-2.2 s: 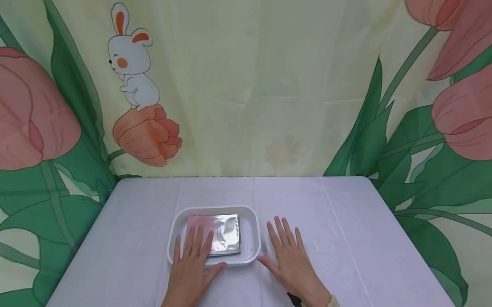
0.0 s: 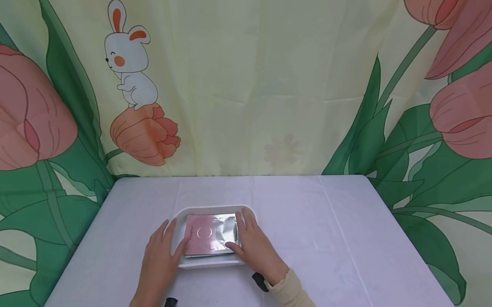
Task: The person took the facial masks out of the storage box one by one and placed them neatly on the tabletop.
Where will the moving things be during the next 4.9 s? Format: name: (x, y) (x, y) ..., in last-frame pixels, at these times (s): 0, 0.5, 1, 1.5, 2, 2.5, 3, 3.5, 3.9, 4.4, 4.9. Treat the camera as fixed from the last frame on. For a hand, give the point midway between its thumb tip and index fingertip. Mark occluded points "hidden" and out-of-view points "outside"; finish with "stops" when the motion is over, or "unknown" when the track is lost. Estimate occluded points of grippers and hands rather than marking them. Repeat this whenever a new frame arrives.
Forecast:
left hand: (182, 230) (171, 231) stops
right hand: (234, 229) (232, 231) (230, 233) (230, 232) (234, 229) (234, 227) (233, 228) (233, 226) (234, 226) (235, 224) (238, 219)

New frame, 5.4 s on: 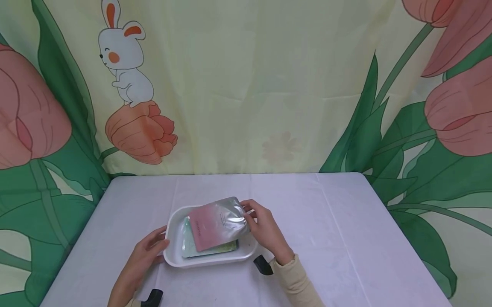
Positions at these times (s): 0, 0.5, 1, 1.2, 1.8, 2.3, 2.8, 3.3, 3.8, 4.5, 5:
pink and silver facial mask packet: (218, 223) (225, 217) (237, 213) (242, 212) (251, 211) (260, 206) (271, 202) (278, 199) (283, 197) (277, 201) (275, 207)
right hand: (243, 211) (251, 207) (263, 204) (267, 204) (277, 203) (286, 200) (298, 197) (306, 195) (312, 193) (304, 196) (301, 200)

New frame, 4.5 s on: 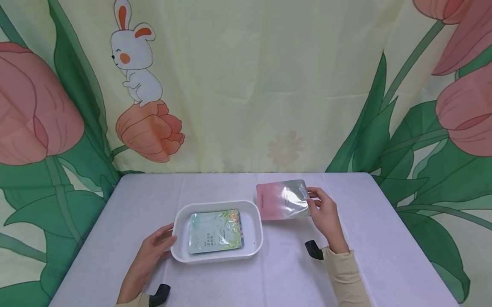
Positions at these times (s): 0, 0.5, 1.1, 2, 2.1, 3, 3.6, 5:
pink and silver facial mask packet: (283, 200) (281, 206) (277, 209) stops
right hand: (310, 195) (307, 200) (302, 202) (303, 207) (303, 208) (297, 204) (286, 202) (258, 206)

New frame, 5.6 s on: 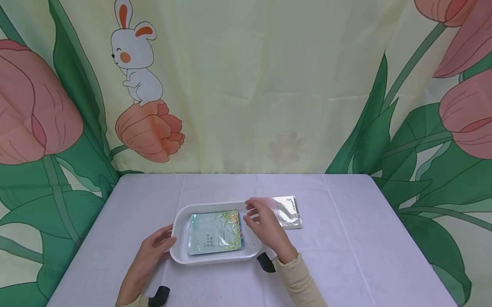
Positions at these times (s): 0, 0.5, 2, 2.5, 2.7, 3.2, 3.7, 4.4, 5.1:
light green facial mask packet: (214, 232) (214, 232) (212, 234) (207, 237) (207, 238) (206, 238) (206, 236) (212, 230) (222, 224)
right hand: (247, 211) (240, 215) (233, 226) (229, 229) (229, 234) (225, 231) (228, 225) (232, 220) (242, 216)

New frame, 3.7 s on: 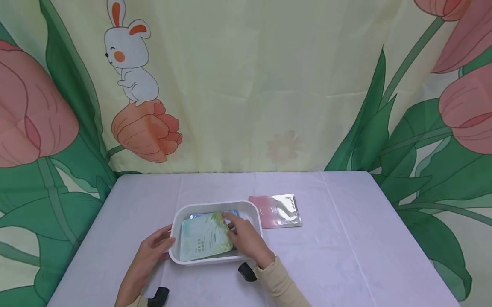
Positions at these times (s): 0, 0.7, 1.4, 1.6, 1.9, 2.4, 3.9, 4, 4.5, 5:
light green facial mask packet: (205, 236) (210, 230) (221, 224) (225, 222) (231, 220) (240, 217) (273, 208) (275, 207) (287, 203) (299, 203)
right hand: (227, 225) (231, 219) (241, 215) (245, 214) (251, 212) (260, 210) (297, 202) (299, 201) (313, 197) (324, 196)

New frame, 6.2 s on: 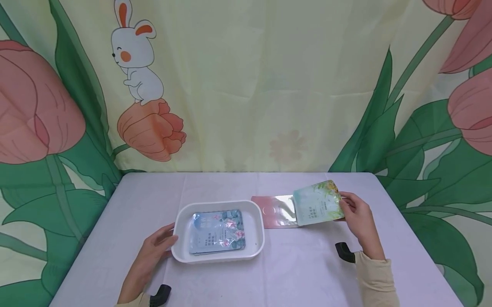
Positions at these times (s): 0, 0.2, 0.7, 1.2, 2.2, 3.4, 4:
right hand: (343, 196) (344, 196) (347, 199) (348, 202) (345, 209) (331, 203) (318, 204)

